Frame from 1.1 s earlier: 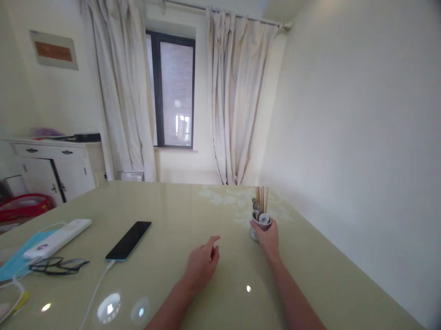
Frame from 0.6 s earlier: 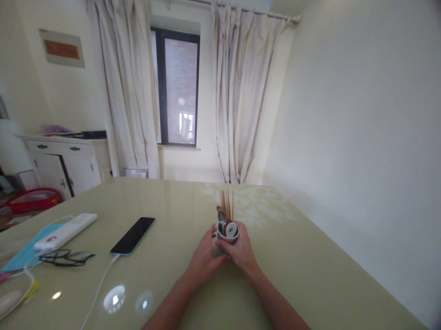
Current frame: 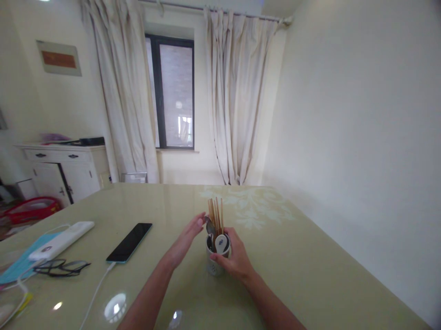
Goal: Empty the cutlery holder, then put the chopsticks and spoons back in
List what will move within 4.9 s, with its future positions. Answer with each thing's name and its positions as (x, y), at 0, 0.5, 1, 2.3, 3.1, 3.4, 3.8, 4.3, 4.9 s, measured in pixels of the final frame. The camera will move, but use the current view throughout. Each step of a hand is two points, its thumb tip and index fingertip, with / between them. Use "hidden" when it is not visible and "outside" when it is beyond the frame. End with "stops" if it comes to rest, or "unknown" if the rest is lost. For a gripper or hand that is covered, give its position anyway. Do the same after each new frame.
bundle of wooden chopsticks: (216, 218) (215, 224) (218, 214) (177, 256) (186, 243) (186, 242) (185, 245) (183, 248) (183, 248)
metal spoon: (210, 230) (207, 234) (209, 230) (211, 225) (211, 225) (211, 225) (213, 225) (200, 217) (162, 239)
metal spoon: hidden hidden hidden (210, 232) (210, 232) (209, 232) (211, 233) (200, 221) (163, 241)
left hand: (202, 218)/(208, 213) (222, 212)/(221, 214) (224, 194)/(224, 200) (187, 225)/(179, 223) (190, 276)/(191, 257) (193, 256)/(192, 246) (216, 220)/(216, 224) (191, 194)/(193, 195) (175, 211)/(173, 218)

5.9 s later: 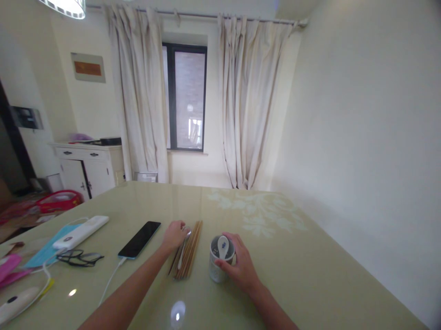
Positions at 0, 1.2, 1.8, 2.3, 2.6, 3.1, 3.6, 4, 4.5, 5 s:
gray cylindrical cutlery holder: (220, 261) (215, 254) (202, 244) (200, 239) (203, 236) (200, 239) (200, 239) (200, 239) (222, 248) (230, 255)
bundle of wooden chopsticks: (190, 249) (190, 249) (190, 249) (186, 245) (187, 239) (189, 230) (188, 229) (190, 232) (205, 252) (214, 240)
white ceramic soup spoon: (223, 247) hidden (180, 242) (179, 231) (179, 231) (176, 229) (174, 230) (173, 231) (195, 237) (197, 236)
right hand: (215, 259)/(221, 236) (211, 260)/(220, 231) (199, 251)/(206, 233) (197, 244)/(206, 228) (200, 241)/(210, 226) (198, 249)/(206, 230) (197, 251)/(210, 225) (194, 249)/(205, 224) (219, 262)/(221, 236) (228, 272)/(226, 243)

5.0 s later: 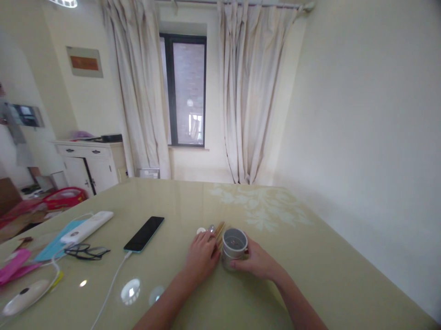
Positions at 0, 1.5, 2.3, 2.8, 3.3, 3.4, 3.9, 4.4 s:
gray cylindrical cutlery holder: (234, 249) (236, 259) stops
wooden chopstick: hidden (259, 226) (241, 230) (232, 228) stops
wooden chopstick: hidden hidden (225, 226) (263, 234) (248, 223) (245, 224) (238, 229) (239, 228)
left hand: (216, 250)/(218, 248) (216, 245)/(215, 246) (219, 233)/(220, 238) (225, 250)/(234, 241) (214, 242)/(215, 238) (213, 243)/(214, 237) (213, 243)/(212, 242) (214, 232)/(213, 238)
right hand: (232, 266)/(229, 238) (258, 222)/(254, 214) (241, 227)/(239, 234) (259, 233)/(250, 237) (247, 222)/(240, 224) (243, 224)/(237, 228) (238, 231)/(233, 233) (239, 231)/(238, 238)

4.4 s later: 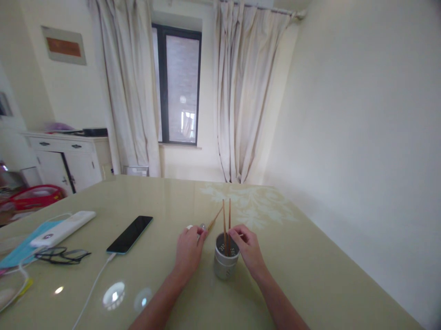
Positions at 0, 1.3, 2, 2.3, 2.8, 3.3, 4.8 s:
wooden chopstick: (210, 226) (234, 227) hidden hidden hidden hidden hidden
wooden chopstick: hidden hidden (209, 238) (215, 225) (260, 228) (245, 226) hidden
left hand: (205, 231)/(203, 236) (199, 240)/(200, 238) (202, 242)/(202, 245) (208, 234)/(208, 235) (203, 233)/(206, 232) (210, 237)/(215, 236) (197, 242)/(198, 237)
right hand: (229, 229)/(229, 236) (233, 230)/(228, 224) (236, 227)/(231, 226) (242, 232)/(236, 228) (261, 223)/(253, 222) (239, 228)/(236, 218) (245, 222)/(237, 233)

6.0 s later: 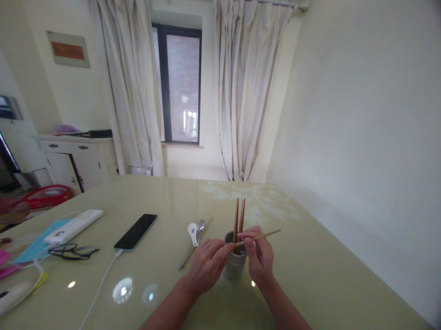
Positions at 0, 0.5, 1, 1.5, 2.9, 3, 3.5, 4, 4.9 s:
wooden chopstick: (254, 239) (265, 225) (265, 218) (247, 219) hidden hidden hidden hidden hidden
wooden chopstick: hidden hidden hidden (208, 234) (224, 221) (228, 224) (228, 225) hidden hidden
left hand: (223, 253)/(231, 247) (203, 236)/(206, 232) (198, 236)/(200, 234) (201, 237)/(201, 237) (226, 224)/(223, 223) (228, 228)/(225, 228) (215, 220)/(214, 226) (198, 223)/(196, 232) (230, 225)/(228, 231)
right hand: (249, 237)/(240, 235) (275, 219)/(268, 221) (262, 218)/(264, 209) (247, 221)/(243, 221) (246, 224)/(231, 234) (245, 225)/(230, 234) (242, 227)/(230, 237) (246, 225)/(231, 235) (233, 229)/(230, 234)

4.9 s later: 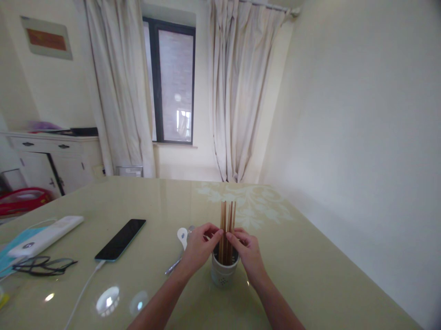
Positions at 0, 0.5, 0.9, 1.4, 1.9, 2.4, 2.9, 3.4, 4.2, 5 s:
white ceramic soup spoon: (183, 237) (182, 234) (185, 232) (235, 251) (232, 242) (229, 252) stops
metal spoon: (189, 234) (189, 234) (189, 234) (189, 234) (193, 233) (193, 217) (230, 248) (235, 227) (219, 228) (221, 228)
metal spoon: (191, 251) (191, 251) (191, 251) (191, 251) (191, 251) (191, 251) (191, 251) (192, 243) (193, 232) (224, 235)
left hand: (223, 229)/(222, 235) (189, 233)/(179, 244) (183, 234)/(182, 243) (223, 253)/(225, 253) (190, 242)/(191, 239) (191, 223)/(193, 225) (217, 248)/(222, 239) (207, 235)/(211, 238) (195, 231)/(195, 230) (227, 262)/(221, 230)
right hand: (227, 234)/(223, 239) (232, 230)/(227, 237) (241, 226)/(232, 227) (243, 249)/(236, 246) (239, 233)/(238, 231) (234, 241)/(229, 242) (248, 241)/(241, 241) (238, 214)/(234, 216) (219, 230)/(217, 219) (231, 222)/(224, 224)

